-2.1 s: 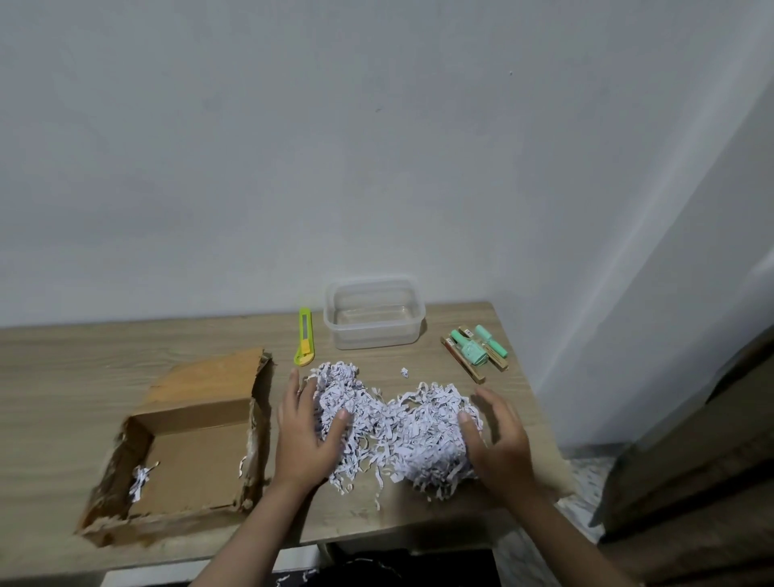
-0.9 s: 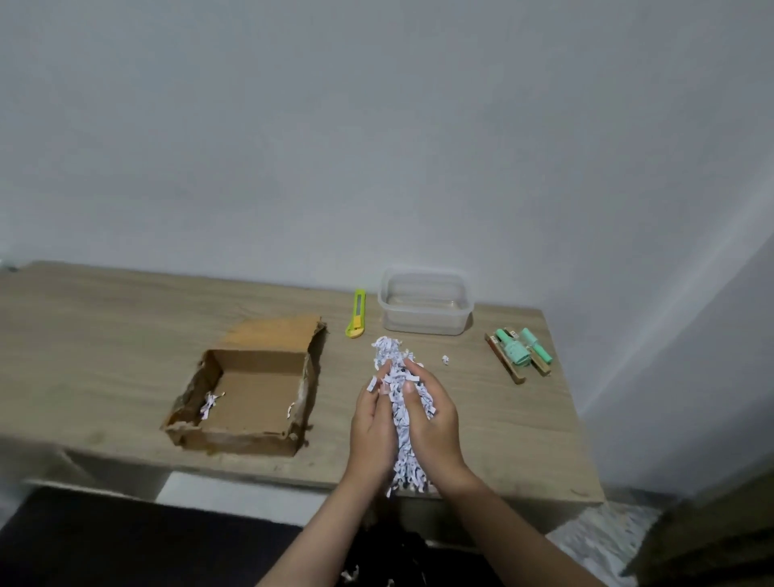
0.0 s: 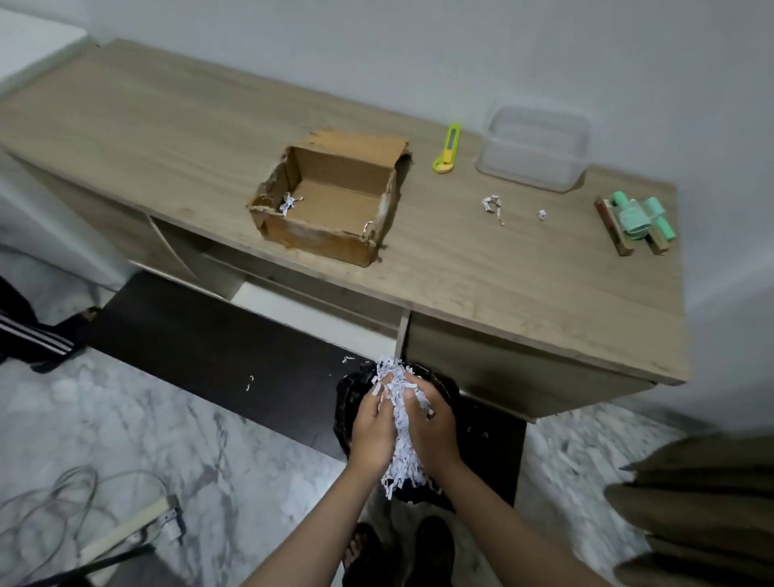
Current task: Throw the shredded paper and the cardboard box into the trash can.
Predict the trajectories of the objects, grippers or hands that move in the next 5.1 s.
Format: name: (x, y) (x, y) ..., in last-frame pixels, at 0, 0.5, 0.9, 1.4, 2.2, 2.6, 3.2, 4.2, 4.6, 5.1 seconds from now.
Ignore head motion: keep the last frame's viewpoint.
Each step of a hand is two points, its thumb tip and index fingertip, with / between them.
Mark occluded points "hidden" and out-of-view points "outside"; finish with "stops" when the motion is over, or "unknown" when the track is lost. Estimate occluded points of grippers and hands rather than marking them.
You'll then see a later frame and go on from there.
small clump of paper shreds: (492, 206) (492, 206) (492, 206) (492, 206) (491, 203) (501, 229) (442, 360) hidden hidden hidden
left hand: (389, 396)/(399, 376) (384, 397)/(381, 379) (392, 394)/(393, 379) (441, 295)/(441, 277) (462, 260)/(452, 229) (461, 260)/(452, 229) (427, 291)/(436, 257) (418, 292)/(432, 258) stops
right hand: (405, 392)/(400, 378) (413, 378)/(412, 371) (424, 382)/(419, 376) (507, 309)/(498, 298) (475, 206)/(486, 194) (496, 233)/(489, 233) (445, 362)/(440, 364) (502, 268)/(512, 252) (513, 273)/(505, 276) (445, 368)/(444, 374)

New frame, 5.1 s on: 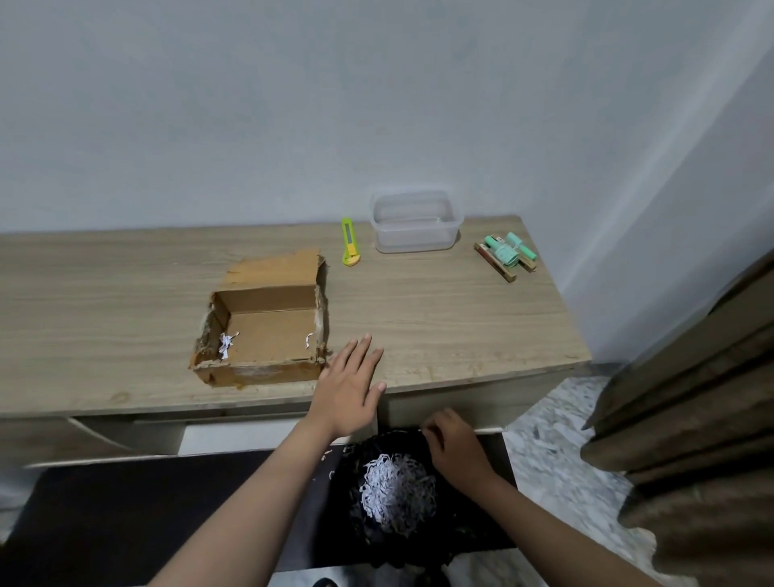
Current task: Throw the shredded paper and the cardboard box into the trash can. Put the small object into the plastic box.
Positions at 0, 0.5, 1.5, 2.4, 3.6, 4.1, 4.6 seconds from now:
brown cardboard box: (262, 329) (262, 329) (277, 324) (303, 333) (418, 473) (406, 507) (406, 507)
left hand: (382, 380)/(377, 347) (385, 380)/(380, 348) (237, 367)/(199, 318) (257, 376)/(218, 317) (412, 559)/(380, 481) (387, 470)/(363, 423) (302, 364)/(282, 338)
right hand: (427, 430)/(428, 436) (435, 424)/(427, 427) (302, 254)/(302, 257) (313, 336)/(340, 295) (446, 495)/(467, 445) (449, 439)/(455, 420) (355, 363)/(354, 341)

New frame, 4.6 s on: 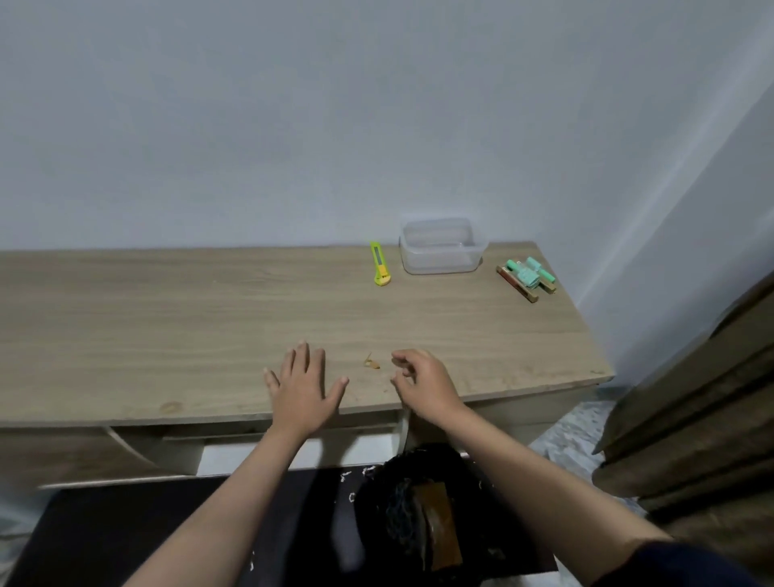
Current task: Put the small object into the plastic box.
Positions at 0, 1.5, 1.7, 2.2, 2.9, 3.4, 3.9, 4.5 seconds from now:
bunch of mint green and brown cosmetic tubes: (526, 276) (526, 276) (526, 276) (526, 276) (523, 272) (498, 216) (435, 240) (439, 242)
left hand: (345, 377)/(322, 353) (340, 380)/(322, 355) (357, 378)/(339, 351) (444, 282)/(411, 254) (445, 254)/(405, 237) (443, 255)/(404, 234) stops
right hand: (396, 376)/(393, 356) (426, 433)/(421, 426) (442, 403)/(434, 399) (517, 286)/(525, 269) (513, 282)/(520, 257) (495, 232)/(494, 205) (436, 246)/(425, 234) (443, 234)/(434, 223)

